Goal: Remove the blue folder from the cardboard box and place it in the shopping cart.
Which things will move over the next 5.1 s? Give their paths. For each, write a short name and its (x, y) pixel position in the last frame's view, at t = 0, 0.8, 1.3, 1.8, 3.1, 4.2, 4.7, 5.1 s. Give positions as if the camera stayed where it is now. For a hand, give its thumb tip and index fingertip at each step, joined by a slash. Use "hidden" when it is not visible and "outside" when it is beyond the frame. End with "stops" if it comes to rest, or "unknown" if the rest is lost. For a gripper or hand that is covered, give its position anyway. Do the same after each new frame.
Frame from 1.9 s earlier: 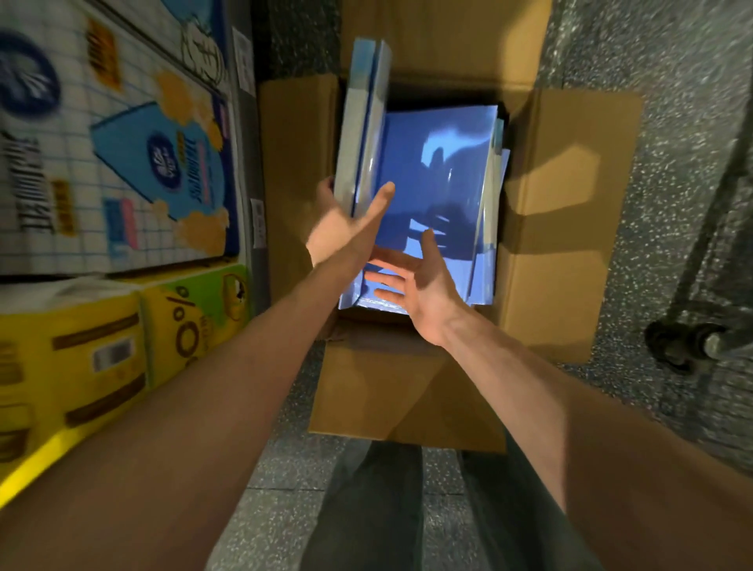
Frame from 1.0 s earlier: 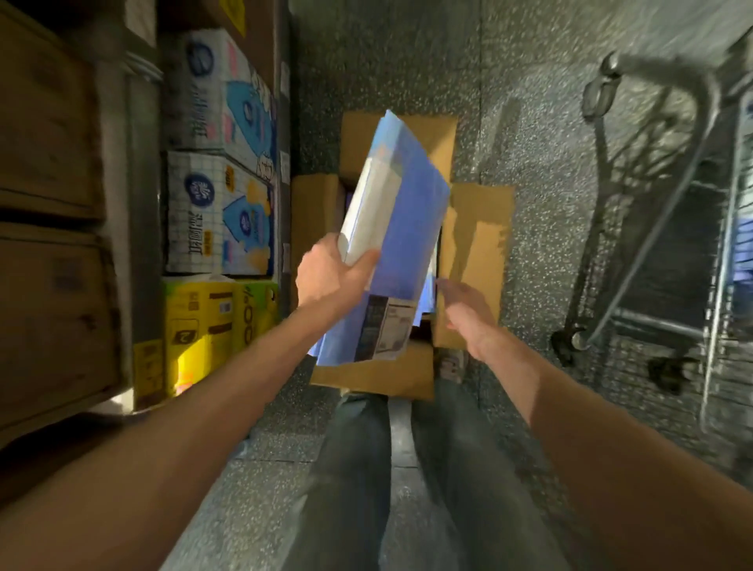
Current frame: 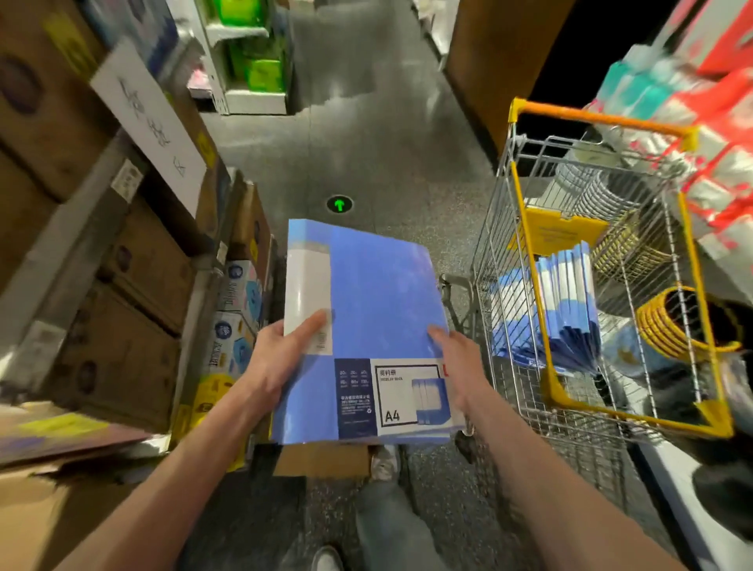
bunch of blue A4 folders: (365, 336) (644, 386) (698, 329) (637, 277) (602, 291) (602, 291) hidden hidden
left hand: (326, 316)/(326, 329) (656, 349)/(630, 366) (730, 303)/(695, 316) (659, 249)/(623, 265) (579, 243)/(574, 248) (314, 360)/(317, 362) (312, 367)/(314, 371) (325, 385)/(325, 390)
right hand: (429, 330)/(426, 334) (734, 417)/(717, 434) outside (746, 341)/(743, 341) (598, 286)/(592, 290) (359, 371)/(359, 384) (348, 393)/(346, 397) (351, 387)/(355, 388)

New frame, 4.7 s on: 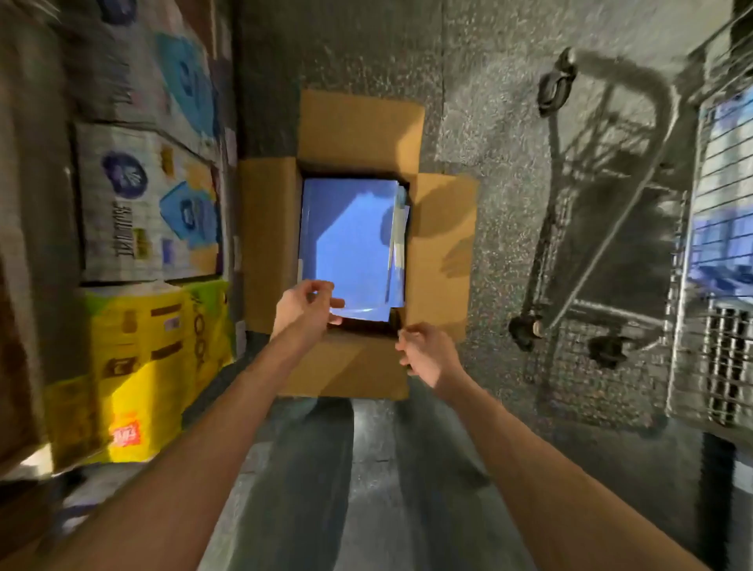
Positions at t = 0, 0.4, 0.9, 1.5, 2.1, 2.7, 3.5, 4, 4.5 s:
bunch of blue A4 folders: (348, 247) (348, 247) (354, 244) (338, 232) (342, 237) (299, 223) (462, 253) hidden hidden
left hand: (331, 282)/(333, 284) (346, 273)/(345, 275) (341, 263)/(341, 267) (352, 249)/(333, 234) (343, 246)/(332, 235) (307, 233)/(292, 230) (429, 249)/(419, 267) unknown
right hand: (398, 334)/(395, 340) (387, 276)/(391, 273) (373, 271)/(378, 265) (377, 257)/(352, 266) (398, 252)/(383, 260) (348, 258)/(319, 267) (524, 271)/(506, 288) outside unknown

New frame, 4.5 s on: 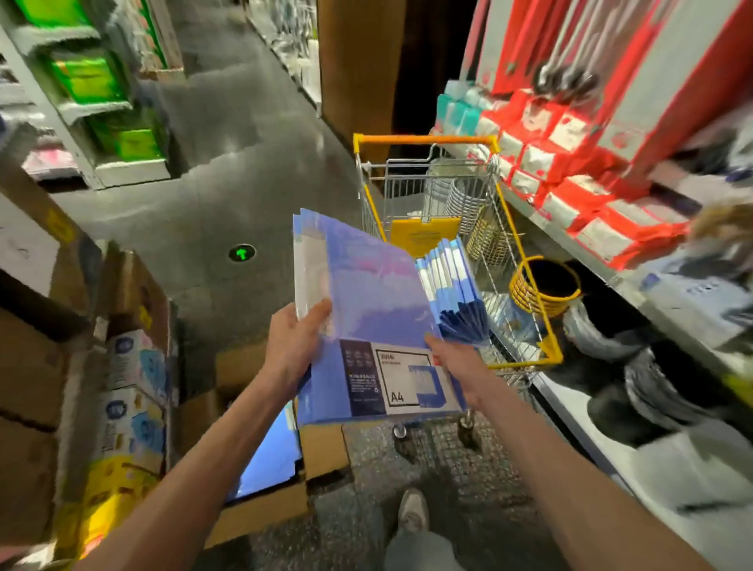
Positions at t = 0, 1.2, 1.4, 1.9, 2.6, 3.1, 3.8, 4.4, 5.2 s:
bunch of blue A4 folders: (371, 324) (485, 250) (478, 254) (477, 267) (486, 273) stops
left hand: (330, 304)/(337, 311) (487, 232)/(481, 243) (481, 236)/(468, 246) (480, 251)/(470, 243) (437, 253)/(438, 251) (307, 358)/(310, 358) (212, 403)/(216, 407) (231, 430)/(236, 433) (248, 440)/(251, 442)
right hand: (420, 337)/(422, 359) (545, 285)/(540, 290) (534, 284)/(530, 287) (514, 276)/(508, 281) (472, 277)/(467, 281) (354, 353)/(350, 363) (258, 419)/(258, 428) (265, 424)/(270, 427) (276, 406)/(282, 422)

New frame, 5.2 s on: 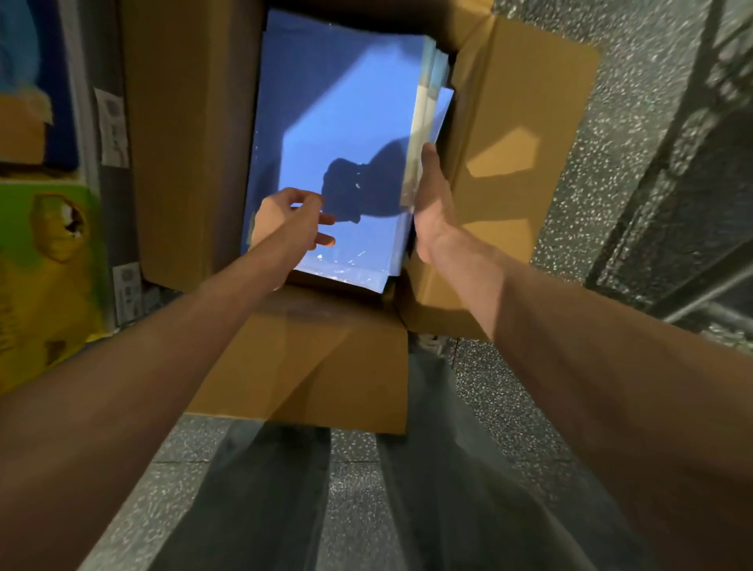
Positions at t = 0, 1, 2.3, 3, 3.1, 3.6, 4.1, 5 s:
left hand: (317, 194)/(320, 194) (311, 225)/(308, 224) unknown
right hand: (418, 137)/(405, 174) (395, 197)/(373, 225) unknown

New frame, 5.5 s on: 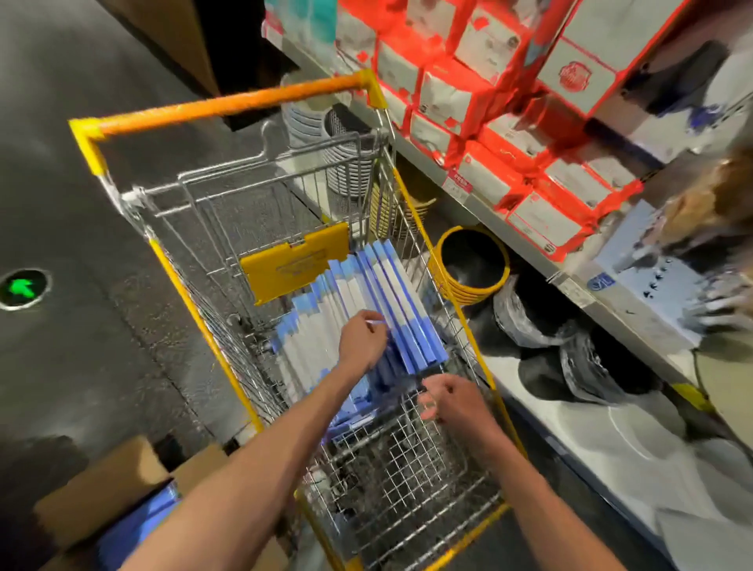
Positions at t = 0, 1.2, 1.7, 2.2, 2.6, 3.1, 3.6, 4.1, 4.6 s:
bunch of blue A4 folders: (135, 530) (135, 530) (135, 530) (135, 530) (174, 553) (145, 567) (154, 567) outside outside
left hand: (375, 325)/(379, 320) outside outside outside outside outside outside outside outside
right hand: (428, 385)/(421, 395) outside outside outside (187, 561)/(202, 554) (165, 568)/outside (178, 563)/(190, 559) outside outside

